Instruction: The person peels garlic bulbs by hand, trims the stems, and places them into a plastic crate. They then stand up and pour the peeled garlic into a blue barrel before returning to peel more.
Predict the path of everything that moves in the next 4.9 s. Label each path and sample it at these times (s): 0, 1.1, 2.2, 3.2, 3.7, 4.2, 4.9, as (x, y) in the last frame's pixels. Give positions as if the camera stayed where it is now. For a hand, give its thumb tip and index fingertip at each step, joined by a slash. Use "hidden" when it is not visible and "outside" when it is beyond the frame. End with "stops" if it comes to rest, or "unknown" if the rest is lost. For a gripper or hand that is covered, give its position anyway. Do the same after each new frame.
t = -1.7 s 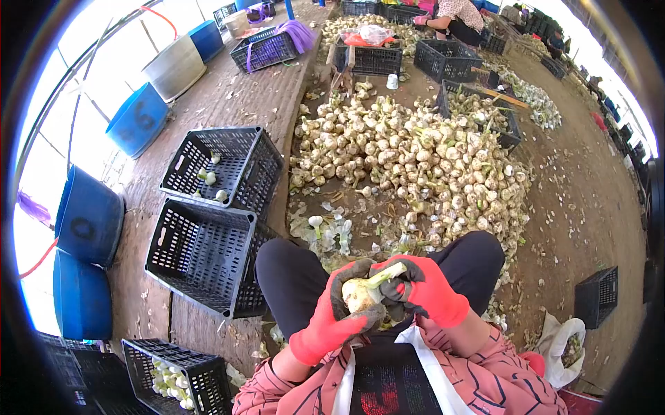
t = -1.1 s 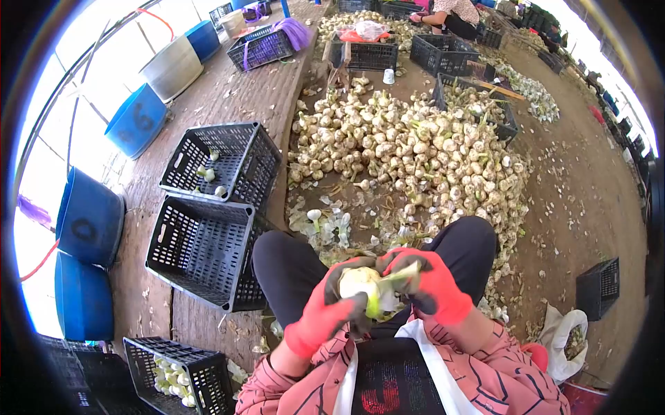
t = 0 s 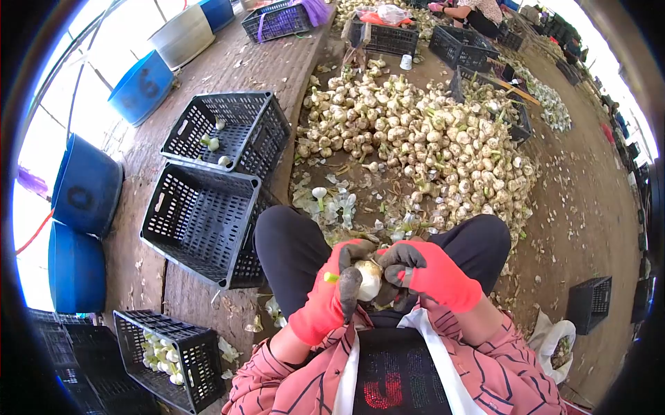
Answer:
garlic bulb with green stem: (366, 280) (352, 271) (350, 273) (356, 289) (366, 273) (346, 271) (203, 252)
left hand: (364, 272)/(364, 246) (337, 238)/(361, 239) (323, 228)/(333, 222) (337, 223)/(345, 208) (330, 213)/(335, 199) (327, 192)/(323, 183) (234, 171)/(263, 163)
right hand: (393, 275)/(386, 271) (405, 255)/(396, 243) (371, 252)/(369, 236) (354, 229)/(352, 233) (356, 236)/(358, 228) (346, 233)/(344, 221) (324, 193)/(314, 183)

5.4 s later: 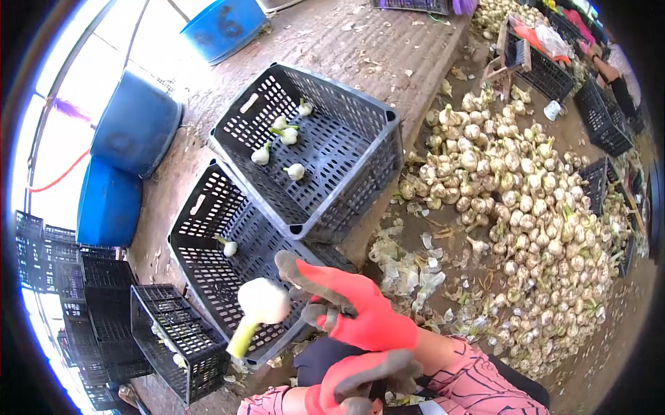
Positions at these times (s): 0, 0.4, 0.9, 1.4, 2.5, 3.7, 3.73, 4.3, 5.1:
peeled white garlic bulb: (263, 302) (263, 255) stops
garlic bulb with short stem: hidden hidden (460, 231) (398, 345) (400, 364) (396, 364) (397, 365) (397, 360) (398, 346)
left hand: (349, 413)/(409, 357) (391, 378)/(404, 339) (414, 359)/(412, 325) outside outside outside outside outside outside
right hand: (317, 316)/(296, 268) (459, 261)/(468, 243) (470, 225)/(474, 208) outside outside outside outside outside outside

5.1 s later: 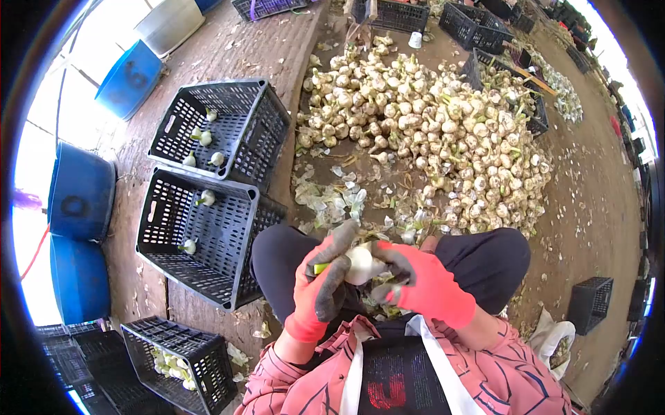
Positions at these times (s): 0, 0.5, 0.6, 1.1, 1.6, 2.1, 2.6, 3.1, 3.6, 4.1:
garlic bulb with short stem: (359, 266) (237, 184) (202, 164) (202, 125) stops
small garlic bulb: (382, 158) (382, 158) (382, 158) (367, 156) (381, 248) (387, 312) (397, 343) (405, 321) (384, 341) (385, 337)
small knife: hidden (353, 244) (355, 243) (368, 237) (392, 226) hidden hidden hidden hidden hidden
left hand: (341, 262)/(344, 230) (220, 147)/(244, 123) (204, 141)/(236, 124) (321, 137)/(314, 139) (390, 280)/(365, 221) (380, 294)/(385, 275) (390, 324)/(407, 327) (391, 316)/(396, 285) (354, 312)/(396, 296) (366, 312)/(371, 289)
right hand: (381, 285)/(382, 257) (382, 227)/(386, 216) (392, 201)/(394, 188) (369, 157)/(369, 148) (416, 231)/(380, 230) (410, 312)/(413, 287) (431, 336)/(422, 323) (443, 309)/(431, 297) (422, 290)/(428, 262) (408, 324)/(397, 309)

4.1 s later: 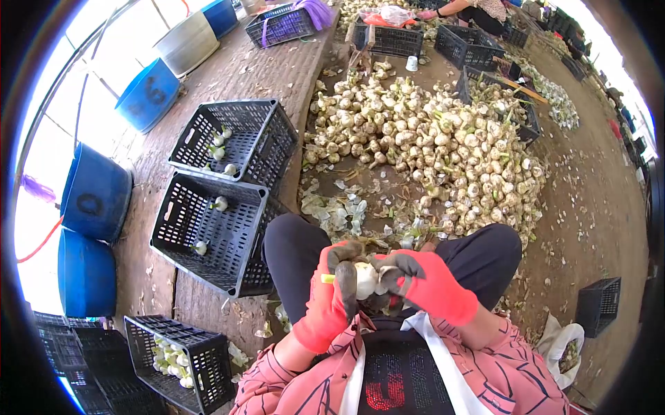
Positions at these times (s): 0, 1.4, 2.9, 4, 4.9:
small garlic bulb: (363, 280) (336, 267) (206, 230) stops
garlic bulb with green stem: hidden hidden (367, 273) (351, 269) (358, 287)
left hand: (347, 261)/(355, 250) (322, 241)/(333, 205) (374, 283)/(358, 224) (325, 244)/(376, 251) (340, 262)/(361, 254)
right hand: (387, 279)/(378, 267) (390, 277)/(383, 242) (395, 228)/(380, 237) (430, 253)/(411, 249) (408, 255)/(404, 249)

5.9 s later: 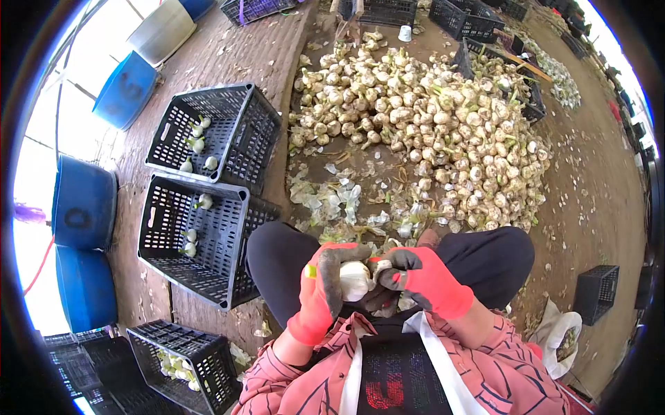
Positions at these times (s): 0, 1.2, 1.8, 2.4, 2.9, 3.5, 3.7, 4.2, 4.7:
garlic bulb with green stem: (353, 280) hidden (202, 237) stops
garlic bulb with thin stem: hidden (423, 182) (352, 257) (370, 330) (372, 320) (375, 303) (367, 309) (358, 320) (353, 315)
small knife: hidden hidden (387, 242) hidden hidden hidden hidden hidden (367, 327)
left hand: (329, 254)/(361, 253) (230, 181)/(252, 165) (373, 286)/(340, 224) (351, 318)/(380, 306) (378, 328)/(378, 304) (350, 310)/(374, 284) (360, 330)/(360, 277) (352, 313)/(359, 290) (336, 311)/(349, 287)
right hand: (390, 272)/(375, 271) (426, 181)/(430, 179) (390, 243)/(372, 229) (395, 330)/(390, 311) (406, 325)/(396, 312) (428, 319)/(407, 300) (414, 329)/(399, 312) (383, 329)/(376, 299) (379, 330)/(376, 314)

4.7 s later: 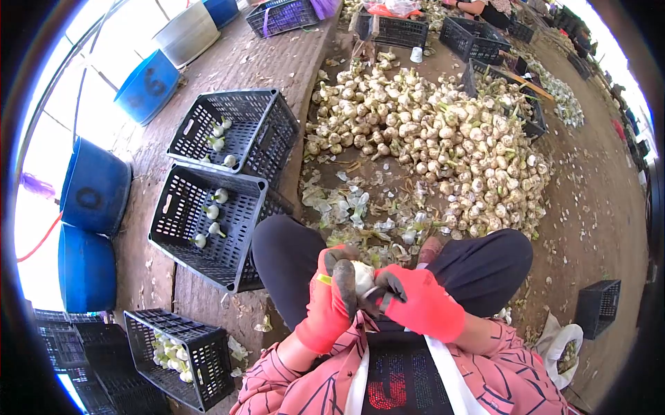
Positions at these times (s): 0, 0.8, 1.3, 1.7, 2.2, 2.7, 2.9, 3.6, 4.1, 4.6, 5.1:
garlic bulb with thin stem: (359, 278) (346, 281) (351, 274) (358, 273) (356, 265) (296, 247) (225, 204) (212, 205) (203, 206) stops
large garlic bulb with stem: hidden hidden hidden hidden hidden hidden hidden (380, 173) (358, 266) (357, 279) (343, 283)
small knife: (372, 293) hidden hidden (369, 277) (369, 274) (383, 231) hidden hidden hidden hidden hidden
left hand: (345, 266)/(357, 254) (306, 251)/(364, 242) (328, 259)/(348, 243) (353, 266)/(351, 245) (349, 252)/(347, 235) (278, 206)/(318, 210) (215, 200)/(252, 182) (370, 185)/(345, 159) (381, 291)/(346, 229) (358, 287)/(368, 258) (311, 262)/(354, 257)
right hand: (383, 294)/(381, 281) (409, 264)/(401, 245) (383, 289)/(370, 272) (372, 280)/(370, 267) (379, 283)/(375, 256) (388, 237)/(377, 224) (404, 204)/(404, 204) (404, 173)/(396, 171) (386, 258)/(367, 239) (391, 302)/(384, 279) (421, 283)/(395, 269)

